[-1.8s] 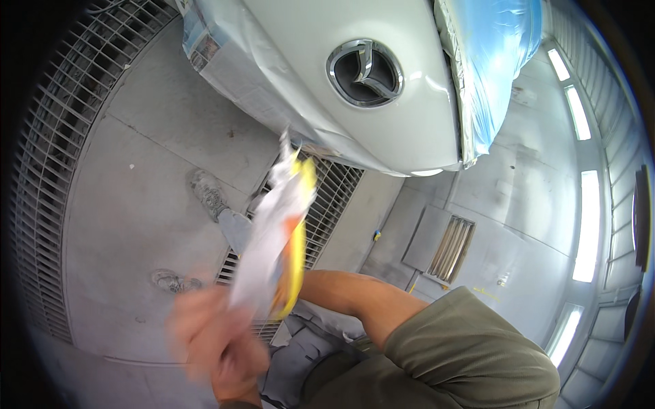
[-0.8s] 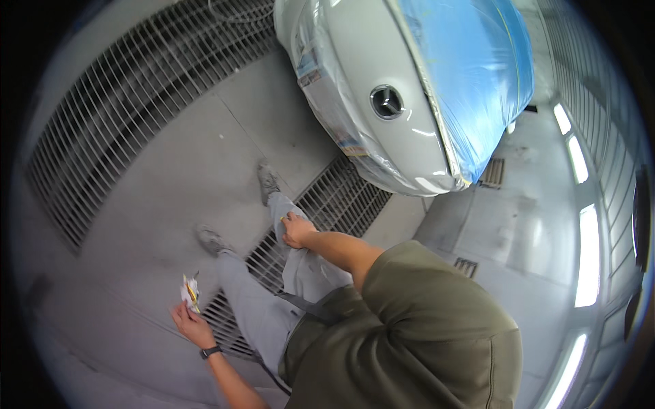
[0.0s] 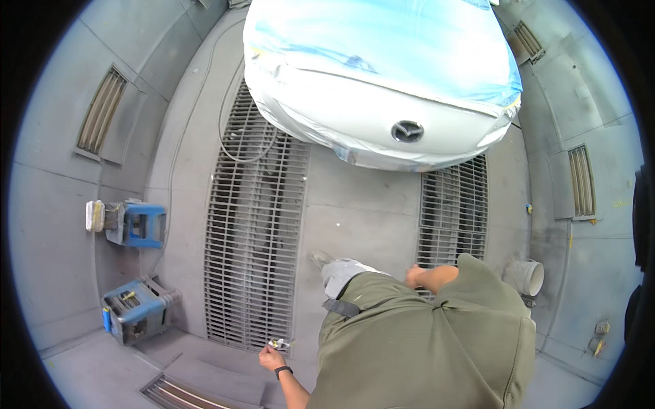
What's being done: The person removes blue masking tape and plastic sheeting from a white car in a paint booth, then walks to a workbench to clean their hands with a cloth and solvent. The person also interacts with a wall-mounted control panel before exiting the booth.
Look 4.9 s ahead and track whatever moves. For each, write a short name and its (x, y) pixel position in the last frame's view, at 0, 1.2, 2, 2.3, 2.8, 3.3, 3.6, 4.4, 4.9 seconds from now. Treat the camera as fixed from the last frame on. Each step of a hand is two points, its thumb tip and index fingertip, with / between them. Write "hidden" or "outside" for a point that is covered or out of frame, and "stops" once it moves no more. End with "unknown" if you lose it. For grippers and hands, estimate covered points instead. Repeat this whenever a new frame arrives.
crumpled masking paper with yellow tape: (277, 345) (156, 201) (182, 102) (206, 53) stops
small yellow utility knife: hidden hidden hidden hidden (237, 36) (227, 34) (222, 33) (227, 23) (230, 20)
blue plastic masking sheet with yellow tape: (394, 41) (394, 41) (394, 41) (394, 41) (394, 41) (394, 41) (394, 41) outside outside
left hand: (269, 349)/(269, 349) (139, 174)/(138, 173) (163, 66)/(163, 63) (176, 36)/(176, 34) (173, 36)/(172, 37) outside outside outside outside
right hand: (406, 285)/(409, 280) (242, 182)/(252, 184) (209, 105)/(212, 111) (210, 76)/(211, 84) (233, 33)/(234, 40) (212, 32)/(211, 37) (222, 29)/(221, 34) (228, 20)/(229, 23) (235, 11)/(235, 15)

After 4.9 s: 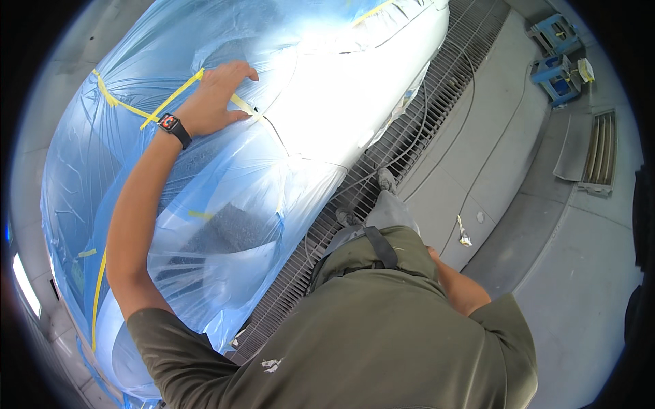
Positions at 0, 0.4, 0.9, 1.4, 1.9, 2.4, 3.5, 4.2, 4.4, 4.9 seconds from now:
small yellow utility knife: (434, 221) (428, 225) (432, 216) (253, 110) (251, 112) (262, 130) (289, 208) (287, 231) (281, 232) (357, 249)
blue plastic masking sheet with yellow tape: (189, 189) (181, 198) (184, 208) (186, 198) (190, 193) (197, 186) (184, 184) (194, 253) (192, 256) (191, 229)
left hand: (246, 110)/(253, 89) (240, 122)/(242, 115) (236, 131)/(233, 129) (234, 121)/(236, 118) (236, 111)/(235, 110) (215, 95)/(215, 94) (179, 146)/(170, 139) (282, 225)/(275, 209) (275, 223)/(270, 206) (282, 181)/(280, 165)
right hand: (415, 252)/(415, 249) (423, 228)/(426, 229) (429, 218)/(431, 218) (253, 120)/(260, 117) (255, 121)/(261, 121) (265, 139)/(270, 139) (286, 214)/(293, 210) (287, 240)/(287, 234) (292, 249)/(284, 235) (358, 263)/(356, 251)

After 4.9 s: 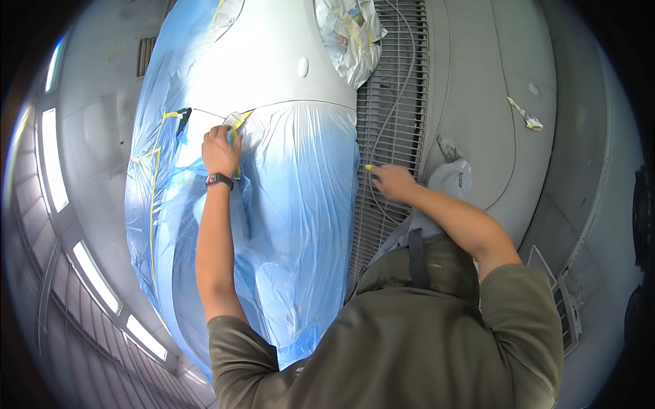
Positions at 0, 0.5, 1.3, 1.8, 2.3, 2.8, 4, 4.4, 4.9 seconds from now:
small yellow utility knife: (369, 168) (396, 198) (425, 201) (424, 209) (435, 211) (441, 212) (487, 232) (504, 225) (526, 213)
blue plastic masking sheet with yellow tape: (246, 220) (251, 215) (265, 219) (266, 215) (235, 211) (247, 216) (228, 219) (239, 224) (239, 224)
left hand: (238, 138)/(230, 128) (244, 132)/(242, 131) (265, 156)/(259, 155) (275, 130)/(271, 127) (288, 112)/(283, 116) (305, 149)/(297, 145) (310, 169)/(303, 151) (371, 224)/(370, 216) (432, 260)/(430, 262)
right hand: (376, 182)/(371, 170) (397, 211)/(399, 200) (424, 211)/(427, 203) (422, 218)/(426, 210) (434, 219)/(437, 214) (440, 219)/(443, 213) (483, 235)/(487, 230) (510, 233)/(515, 225) (520, 221)/(527, 214)

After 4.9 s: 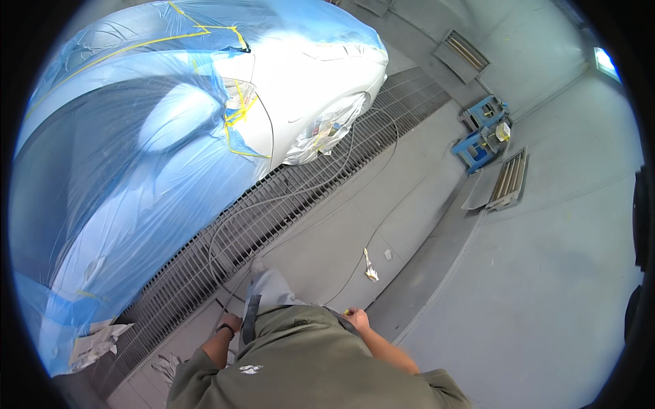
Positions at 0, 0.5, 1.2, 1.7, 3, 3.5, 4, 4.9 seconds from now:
small yellow utility knife: (347, 312) (385, 255) hidden hidden hidden (419, 87) (409, 93) (386, 108)
left hand: (241, 318)/(236, 320) (275, 266)/(271, 267) (375, 211)/(369, 215) (426, 189)/(424, 193) (452, 142)/(450, 147) (448, 147)/(446, 149) (431, 175)/(430, 177) (418, 183)/(417, 187)
right hand: (340, 314)/(347, 314) (382, 258)/(383, 256) (417, 143)/(416, 143) (425, 118)/(421, 118) (425, 89)/(424, 90) (423, 87)/(420, 88) (419, 96)/(416, 98) (392, 108)/(390, 109)

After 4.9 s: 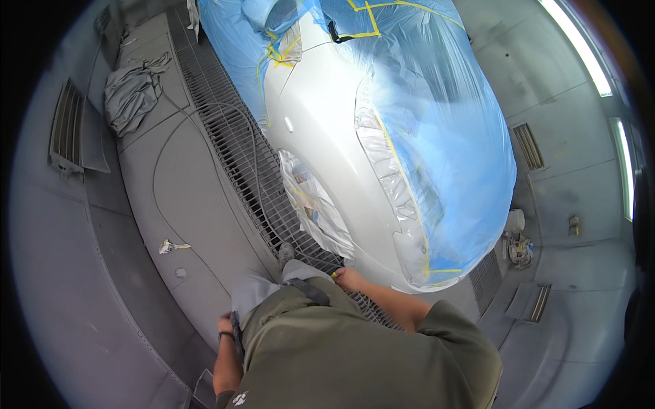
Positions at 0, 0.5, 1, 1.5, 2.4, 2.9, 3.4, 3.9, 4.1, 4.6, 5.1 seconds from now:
small yellow utility knife: (335, 275) (318, 273) hidden hidden hidden hidden hidden hidden hidden hidden hidden
left hand: (233, 311)/(232, 311) (199, 231)/(200, 234) (194, 172)/(197, 169) (206, 207)/(207, 209) (200, 206)/(198, 210) (190, 197)/(187, 198) (199, 200)/(199, 203) (201, 198)/(201, 198) (217, 187)/(217, 186) (271, 137)/(271, 135) (283, 130)/(282, 128)
right hand: (333, 284)/(334, 282) (312, 277)/(316, 279) (270, 284)/(275, 289) (276, 290)/(281, 295) (283, 287)/(288, 291) (277, 291)/(282, 296) (274, 294)/(278, 300) (275, 295)/(278, 300) (280, 297)/(280, 301) unknown

